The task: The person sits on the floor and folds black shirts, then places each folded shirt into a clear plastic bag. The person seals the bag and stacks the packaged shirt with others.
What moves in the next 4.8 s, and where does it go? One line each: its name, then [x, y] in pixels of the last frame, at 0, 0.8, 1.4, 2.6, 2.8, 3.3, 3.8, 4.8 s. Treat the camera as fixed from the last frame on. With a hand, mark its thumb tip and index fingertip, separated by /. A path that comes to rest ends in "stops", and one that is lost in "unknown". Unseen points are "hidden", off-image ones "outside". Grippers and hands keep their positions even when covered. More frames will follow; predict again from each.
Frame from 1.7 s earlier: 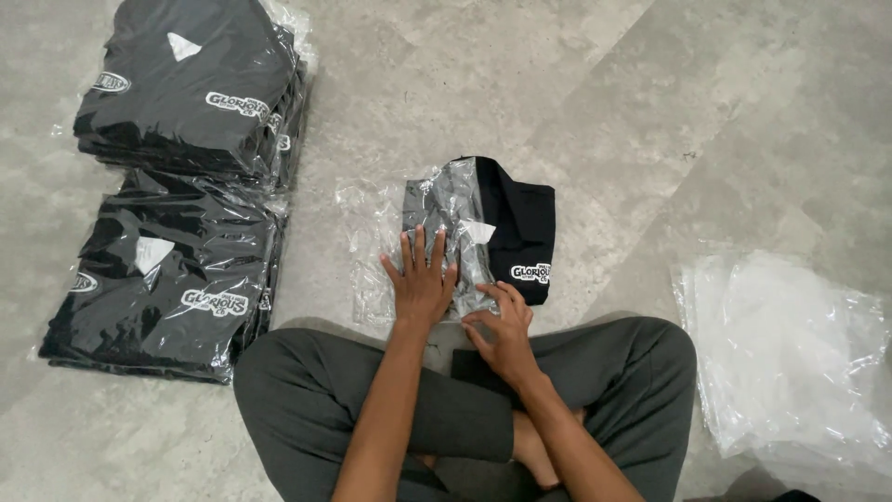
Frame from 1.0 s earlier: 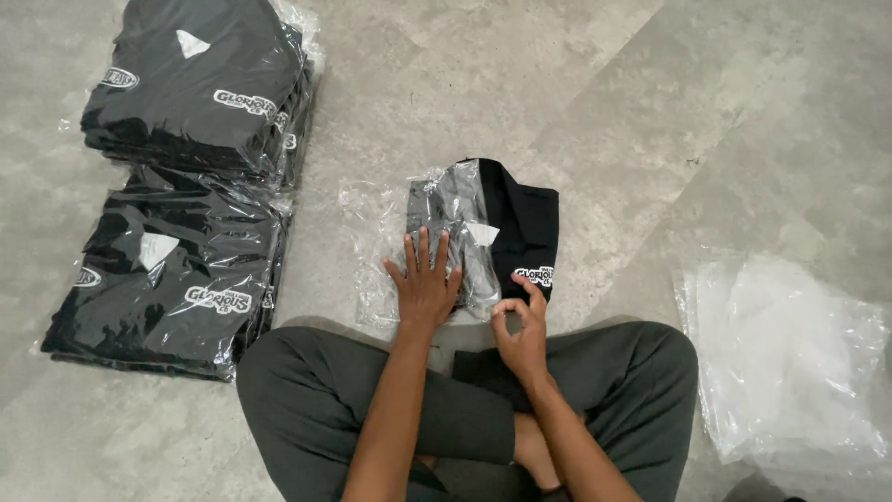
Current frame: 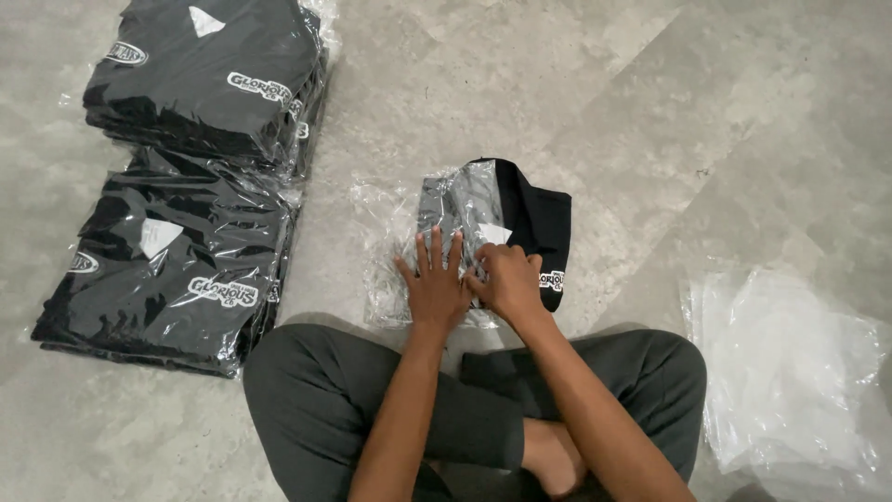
clear plastic bag: [429, 248] [433, 251] [431, 255] [439, 263] [447, 259] [451, 257] [421, 256] [403, 224]
left hand: [470, 272]/[458, 234] [465, 257]/[454, 221] [466, 261]/[451, 226] [457, 239]/[441, 205] [454, 239]/[436, 206] [455, 237]/[440, 201] [495, 262]/[479, 230] [466, 234]/[469, 219]
right hand: [468, 275]/[477, 262] [498, 270]/[495, 259] [504, 228]/[501, 228] [505, 229]/[505, 224] [525, 221]/[525, 216] [555, 223]/[547, 234] [506, 274]/[509, 266] [528, 223]/[538, 219]

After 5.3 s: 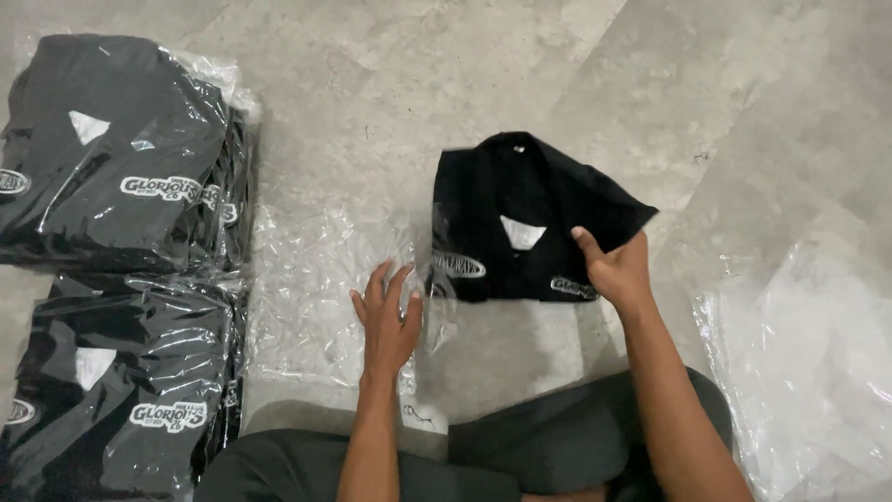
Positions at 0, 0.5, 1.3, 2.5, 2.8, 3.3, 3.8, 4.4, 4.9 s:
folded black shirt: [530, 226] [561, 248] [564, 263] [542, 277] [539, 280] [576, 272] [508, 299] [456, 326] [474, 322]
clear plastic bag: [341, 304] [349, 311] [355, 301] [351, 310] [348, 296] [366, 268] [365, 253] [377, 242] [353, 241]
left hand: [417, 292]/[413, 267] [416, 301]/[410, 278] [448, 296]/[446, 273] [449, 323]/[456, 307] [392, 329]/[390, 302] [416, 324]/[405, 290] [417, 335]/[407, 320] [410, 317]/[410, 321] [379, 293]/[382, 284]
right hand: [579, 225]/[588, 207] [621, 290]/[627, 254] [599, 279]/[622, 243] [504, 324]/[554, 239] [516, 331]/[549, 242] [561, 267]/[597, 229] [509, 325]/[513, 281] [449, 350]/[465, 265] [493, 351]/[481, 279]

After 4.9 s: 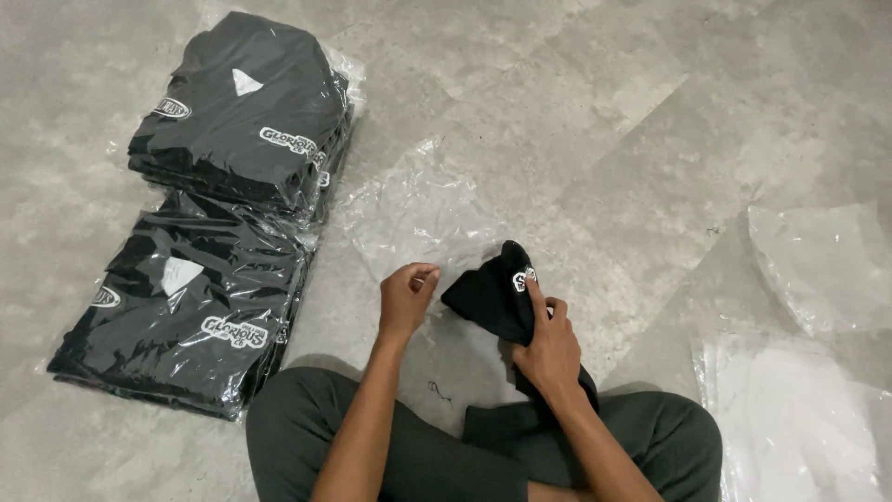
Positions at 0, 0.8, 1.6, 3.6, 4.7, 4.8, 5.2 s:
folded black shirt: [516, 312] [483, 306] [480, 299] [487, 230] stops
clear plastic bag: [422, 226] [418, 228] [420, 228] [484, 235] stops
left hand: [435, 274]/[435, 269] [462, 287]/[460, 283] [464, 314]/[431, 314] [472, 323]/[468, 309] [465, 314]/[437, 305] [459, 312]/[436, 305] [442, 321]/[433, 312]
right hand: [525, 342]/[530, 276] [479, 318]/[492, 259] [464, 295]/[497, 258] [498, 247]/[538, 205] [475, 235]/[507, 201] [466, 245]/[510, 202] [449, 253]/[494, 200]

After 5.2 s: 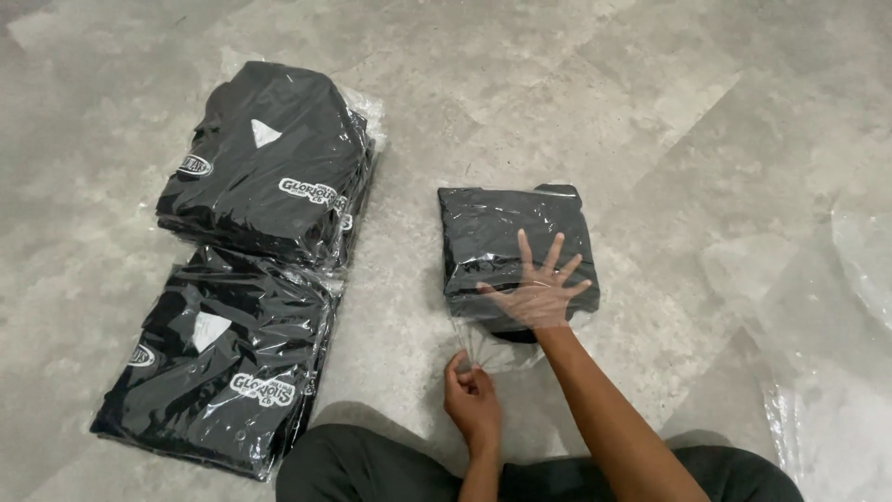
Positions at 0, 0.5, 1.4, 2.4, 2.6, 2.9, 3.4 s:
left hand: [471, 364]/[461, 353] [468, 374]/[465, 363] [455, 361]/[451, 364] [424, 369]/[446, 337] [438, 367]/[465, 352] [439, 362]/[454, 353] [453, 343]/[452, 342]
right hand: [476, 288]/[522, 231] [539, 342]/[556, 300] [586, 347]/[585, 353] [604, 367]/[602, 359] [597, 368]/[599, 365] [595, 364]/[604, 365] [597, 334]/[591, 335]

